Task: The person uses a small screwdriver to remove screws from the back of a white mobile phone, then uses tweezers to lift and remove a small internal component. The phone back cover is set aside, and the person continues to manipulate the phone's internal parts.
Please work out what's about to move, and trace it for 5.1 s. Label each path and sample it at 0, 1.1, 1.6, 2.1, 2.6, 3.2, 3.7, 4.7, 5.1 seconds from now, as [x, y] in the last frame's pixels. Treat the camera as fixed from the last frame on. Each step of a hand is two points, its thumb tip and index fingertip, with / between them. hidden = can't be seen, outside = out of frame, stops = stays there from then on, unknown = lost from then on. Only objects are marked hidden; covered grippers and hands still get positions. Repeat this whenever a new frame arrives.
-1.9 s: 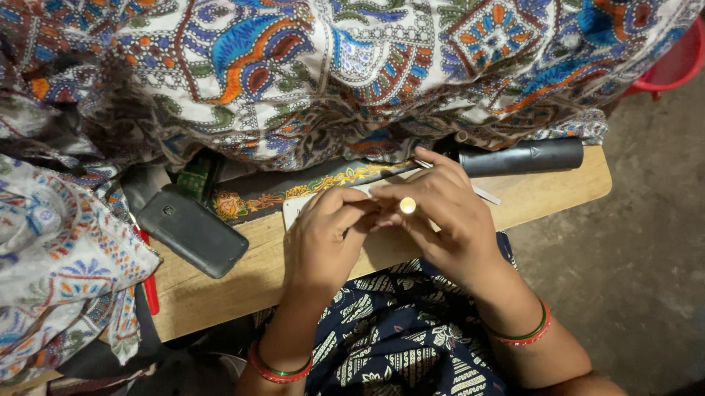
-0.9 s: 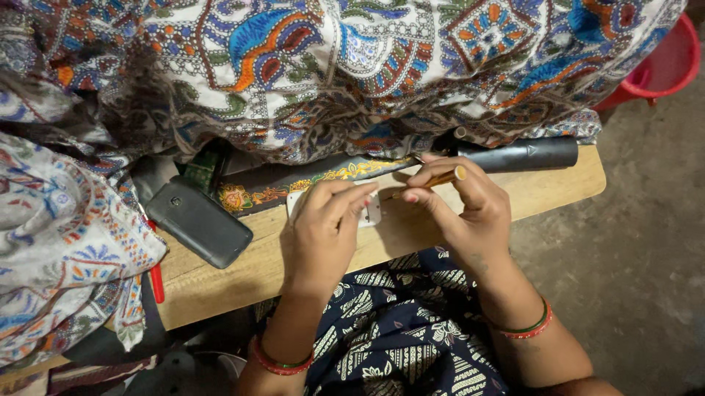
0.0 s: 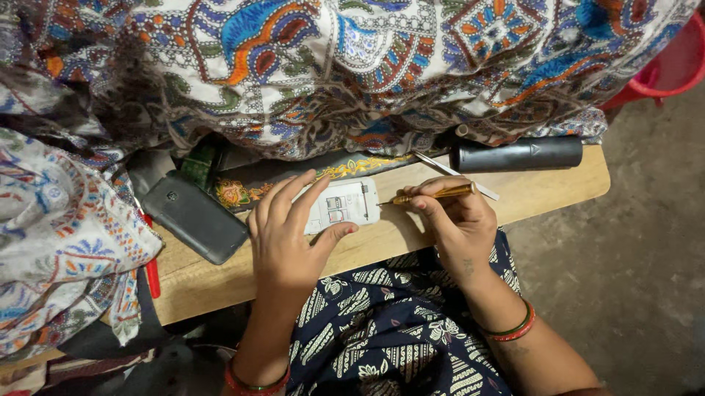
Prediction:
white mobile phone with open back: [336, 207] [332, 208] [331, 206] [331, 206] [331, 206] [334, 216] [349, 224] [357, 226] [346, 221]
small gold screwdriver: [432, 195] [425, 198] [411, 201] [421, 196] [420, 195] [422, 193] [417, 194] [427, 193] [425, 193]
left hand: [354, 230]/[322, 182] [355, 241]/[334, 196] [334, 225]/[329, 220] [198, 239]/[194, 233] [228, 231]/[215, 220] [347, 245]/[284, 204] [362, 267]/[314, 212] [362, 258]/[324, 214] [363, 247]/[310, 209]
right hand: [420, 200]/[426, 190] [417, 203]/[421, 194] [406, 206]/[409, 198] [417, 198]/[422, 190] [416, 199]/[422, 190] [419, 195]/[424, 187] [411, 196]/[416, 187] [423, 193]/[424, 187] [422, 196]/[426, 186]

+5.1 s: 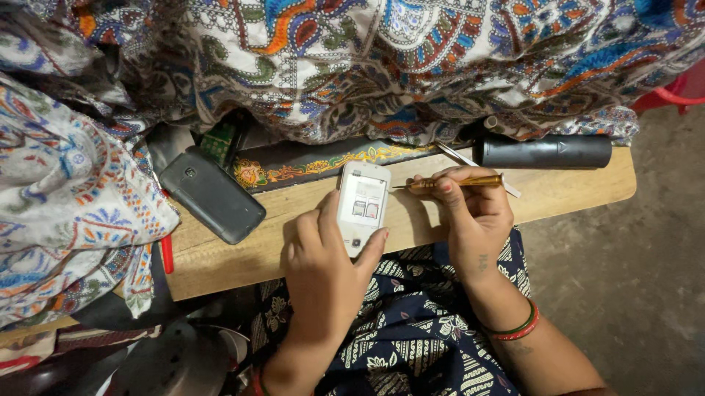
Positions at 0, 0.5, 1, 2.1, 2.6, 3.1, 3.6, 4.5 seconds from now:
white mobile phone with open back: [362, 208] [366, 211] [364, 209] [350, 192] stops
small gold screwdriver: [449, 184] [453, 183] [447, 199] [432, 212] [423, 218] [416, 221] stops
left hand: [381, 234]/[332, 191] [360, 264]/[349, 178] [377, 267]/[355, 162] [378, 239]/[329, 158] [375, 240]/[326, 159] [371, 242]/[328, 159] stops
right hand: [446, 186]/[451, 176] [446, 185]/[454, 175] [444, 202]/[446, 188] [423, 216]/[421, 201] [409, 215]/[403, 189] [416, 229]/[392, 195] [410, 219]/[392, 195] [407, 223]/[390, 197]

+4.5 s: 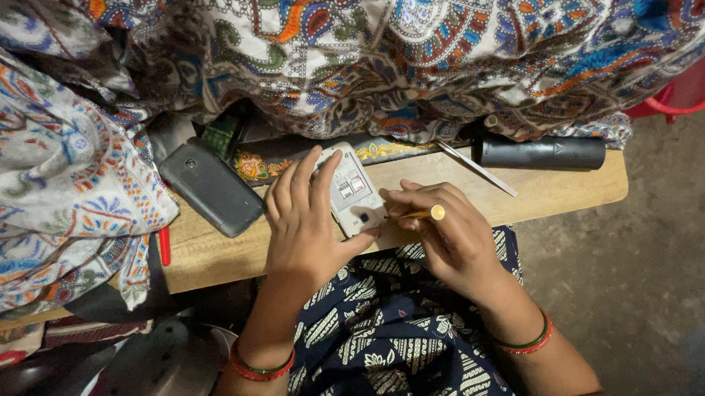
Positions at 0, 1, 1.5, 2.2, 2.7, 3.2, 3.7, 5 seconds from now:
small gold screwdriver: [416, 215] [417, 216] [418, 216] [417, 221] [414, 217] [416, 218] [415, 219] [402, 223]
left hand: [370, 237]/[333, 156] [372, 237]/[335, 156] [370, 238]/[336, 157] [374, 236]/[337, 156] [371, 238]/[336, 156] [372, 238]/[337, 158] [371, 238]/[336, 157] [377, 226]/[388, 206]
right hand: [411, 218]/[396, 190] [411, 218]/[395, 190] [413, 219]/[396, 191] [406, 225]/[395, 199] [412, 223]/[392, 195] [411, 223]/[396, 197] [405, 223]/[395, 201] [413, 231]/[392, 214]

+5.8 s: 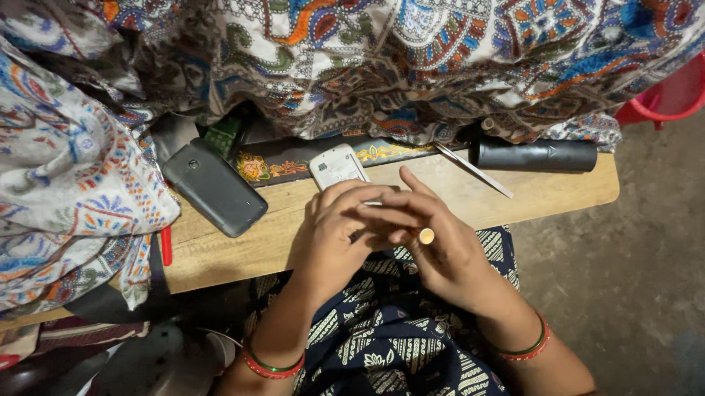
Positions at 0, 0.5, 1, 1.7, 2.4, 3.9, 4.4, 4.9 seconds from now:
small gold screwdriver: [414, 231] [401, 223] [397, 216] [392, 211] [398, 213] [403, 218] [405, 208] [408, 205]
left hand: [388, 235]/[385, 208] [398, 229]/[385, 214] [382, 223]/[392, 206] [385, 220]/[378, 202] [388, 223]/[382, 204] [377, 229]/[390, 210] [378, 220]/[382, 200] [379, 221]/[385, 201]
right hand: [402, 227]/[393, 192] [391, 227]/[404, 207] [409, 224]/[389, 206] [406, 221]/[383, 193] [392, 231]/[391, 206] [391, 226]/[385, 209] [393, 217]/[395, 202] [394, 222]/[397, 195]

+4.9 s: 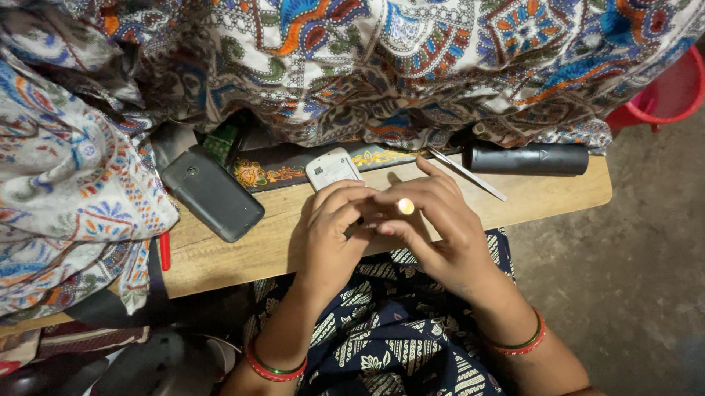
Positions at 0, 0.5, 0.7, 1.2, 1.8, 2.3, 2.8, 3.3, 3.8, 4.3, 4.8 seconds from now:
right hand: [385, 227]/[387, 200] [402, 216]/[403, 171] [386, 223]/[393, 194] [404, 220]/[386, 181] [399, 219]/[385, 182] [395, 216]/[390, 184] [397, 214]/[393, 189] [393, 213]/[393, 190] [399, 213]/[392, 189] [395, 215]/[395, 195] [393, 215]/[396, 195]

